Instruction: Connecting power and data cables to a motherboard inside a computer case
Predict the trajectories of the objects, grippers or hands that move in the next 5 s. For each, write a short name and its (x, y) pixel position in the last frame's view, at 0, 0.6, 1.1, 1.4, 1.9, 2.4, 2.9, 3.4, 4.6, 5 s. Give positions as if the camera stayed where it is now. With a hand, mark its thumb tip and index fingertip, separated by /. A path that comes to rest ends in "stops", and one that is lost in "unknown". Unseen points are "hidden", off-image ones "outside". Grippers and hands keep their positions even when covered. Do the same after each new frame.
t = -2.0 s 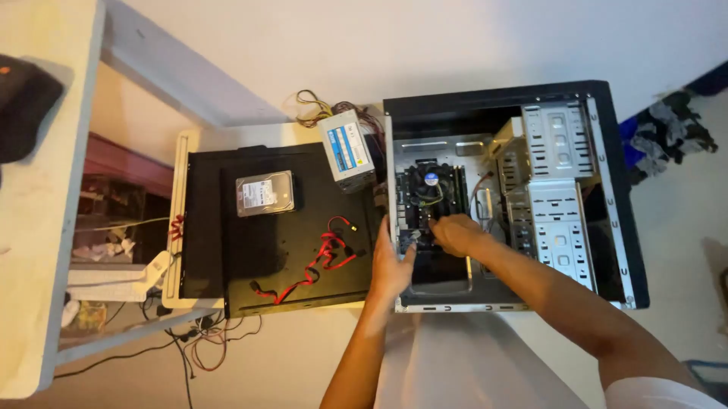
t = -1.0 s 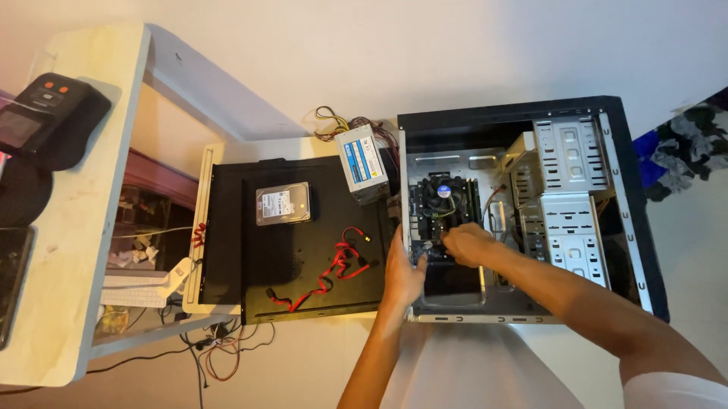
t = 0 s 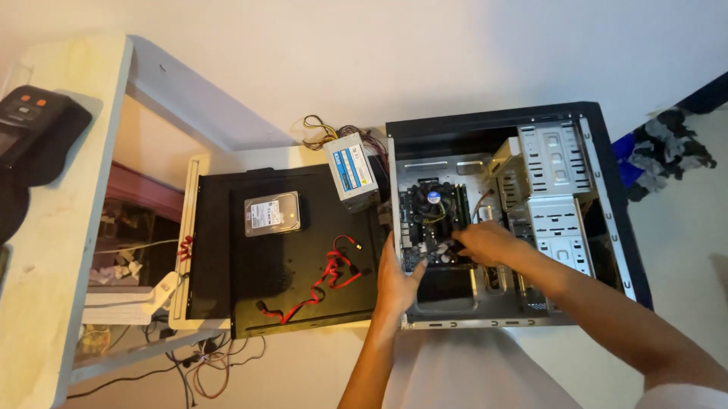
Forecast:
red graphics card with black heatsink: (441, 244) (476, 237) (443, 251) (350, 201) (346, 183) (345, 177) stops
bundle of thin front-panel cables: (479, 211) (479, 211) (479, 211) (479, 211) (479, 211) (479, 211) (482, 234) stops
left hand: (425, 261)/(392, 230) (420, 262)/(389, 236) (443, 287)/(436, 270) (363, 229)/(359, 228) (354, 203)/(349, 211) (349, 196)/(346, 208) (351, 207)/(352, 217) (424, 243)/(391, 227) stops
right hand: (471, 254)/(452, 235) (477, 241)/(470, 238) (456, 259)/(446, 245) (487, 215)/(490, 204) (540, 198)/(541, 193) (501, 212)/(497, 210) (476, 267)/(476, 267) (478, 261)/(477, 256) (482, 252)/(475, 244) (480, 251)/(474, 246)

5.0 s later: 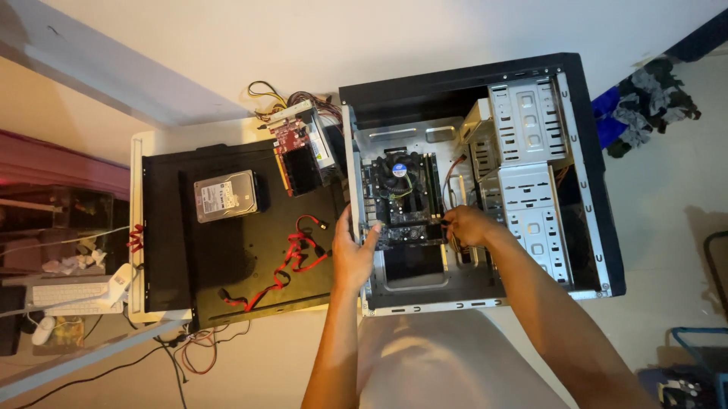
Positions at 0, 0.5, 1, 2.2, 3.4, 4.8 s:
right hand: (452, 225)/(446, 220) (448, 232)/(444, 228) (447, 234)/(444, 235) (445, 243)/(446, 238) (441, 247)/(444, 247) (435, 240)/(447, 242)

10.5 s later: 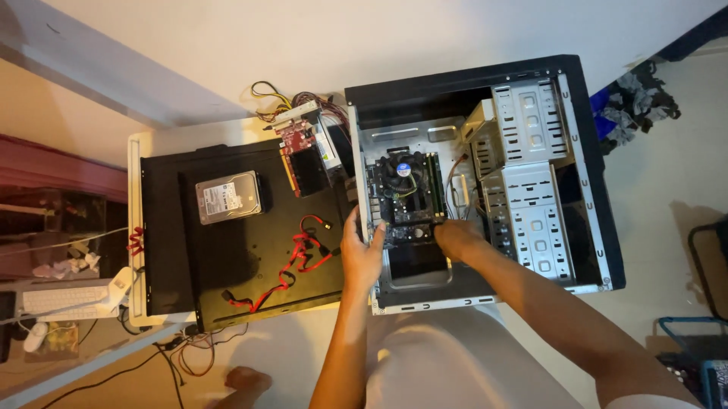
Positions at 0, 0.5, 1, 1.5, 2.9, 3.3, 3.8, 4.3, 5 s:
bundle of thin front-panel cables: (454, 211) (454, 215) (454, 214) (453, 198) (439, 211) (434, 216) (437, 211) (436, 208) (432, 215)
left hand: (385, 227)/(361, 208) (385, 225)/(361, 208) (386, 225)/(360, 208) (388, 224)/(362, 207) (440, 224)/(432, 191) (432, 220)/(437, 207) (435, 219)/(436, 210) (435, 210)/(434, 202) (432, 206)/(425, 211)
right hand: (445, 241)/(447, 243) (445, 243)/(445, 253) (444, 246)/(445, 253) (440, 199)/(453, 207) (437, 209)/(437, 208) (436, 210)/(433, 209) (435, 207)/(434, 204) (441, 205)/(438, 202) (429, 214)/(424, 212)

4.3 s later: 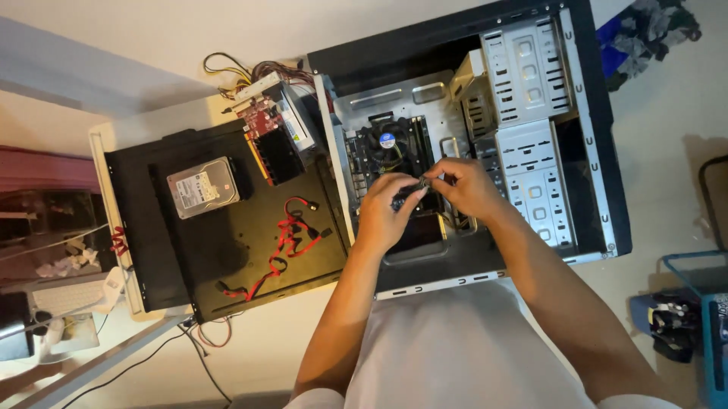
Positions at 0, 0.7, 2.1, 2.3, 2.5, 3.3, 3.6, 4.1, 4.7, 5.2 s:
bundle of thin front-panel cables: (423, 185) (419, 195) (437, 194) (437, 194) (438, 195) (437, 198) (457, 209) (458, 216) (452, 202) (446, 196)
left hand: (422, 190)/(419, 181) (418, 186)/(410, 192) (360, 184)/(340, 170) stops
right hand: (430, 180)/(426, 177) (417, 192)/(411, 190) (434, 173)/(421, 165) (433, 171)/(423, 163) (434, 173)/(426, 159) (431, 179)/(425, 168) (461, 202)/(456, 197) (450, 215)/(454, 216) (441, 231)/(427, 201) (439, 221)/(433, 213)

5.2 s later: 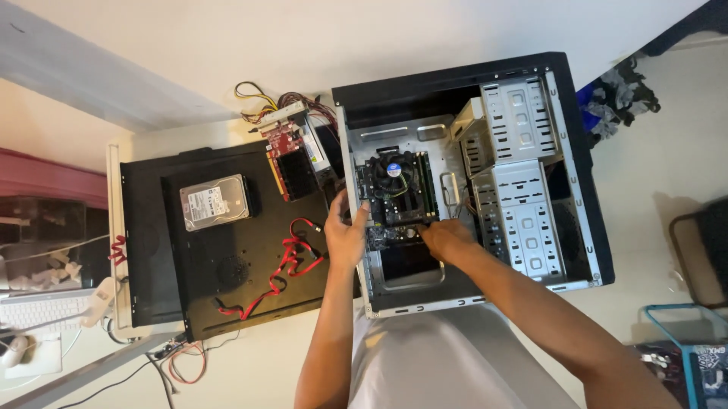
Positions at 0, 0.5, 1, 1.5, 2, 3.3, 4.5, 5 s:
bundle of thin front-panel cables: (444, 224) (439, 224) (427, 242) (421, 241) (421, 233) (427, 228) (420, 226) (398, 219)
right hand: (437, 246)/(431, 240) (428, 240)/(435, 239) (420, 247)/(426, 249) (418, 236)/(417, 243) (416, 218)/(412, 226) (414, 213)/(413, 216) (416, 225)/(411, 221) (392, 224)/(382, 208)

